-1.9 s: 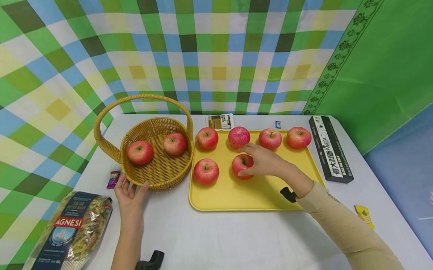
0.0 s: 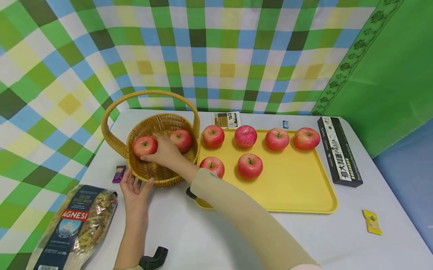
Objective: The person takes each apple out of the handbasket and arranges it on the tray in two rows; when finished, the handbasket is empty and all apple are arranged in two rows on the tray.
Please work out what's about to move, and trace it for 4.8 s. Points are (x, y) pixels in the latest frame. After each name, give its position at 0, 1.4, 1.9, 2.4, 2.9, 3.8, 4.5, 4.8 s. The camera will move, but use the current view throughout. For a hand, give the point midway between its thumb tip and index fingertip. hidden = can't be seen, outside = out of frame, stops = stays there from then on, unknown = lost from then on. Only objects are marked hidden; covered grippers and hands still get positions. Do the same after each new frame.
red apple: (144, 147) (148, 147) (191, 144) (261, 153) (287, 169) (287, 171) stops
right hand: (149, 146) (152, 146) (196, 142) (267, 152) (292, 167) (293, 169) (294, 168) (301, 161)

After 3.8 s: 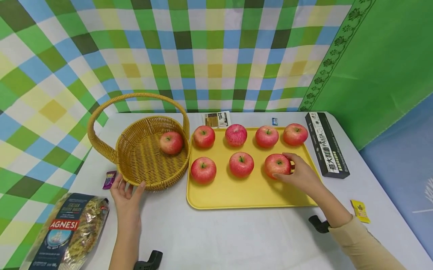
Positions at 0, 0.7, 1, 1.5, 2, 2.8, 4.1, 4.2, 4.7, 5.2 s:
red apple: (171, 143) (171, 143) (171, 143) (171, 143) (171, 143) (168, 142) (162, 143) (161, 142) (176, 143) (260, 133)
right hand: (283, 165) (284, 163) (289, 156) (249, 145) (178, 146) (167, 143) (165, 141) (164, 141) (178, 142) (265, 134)

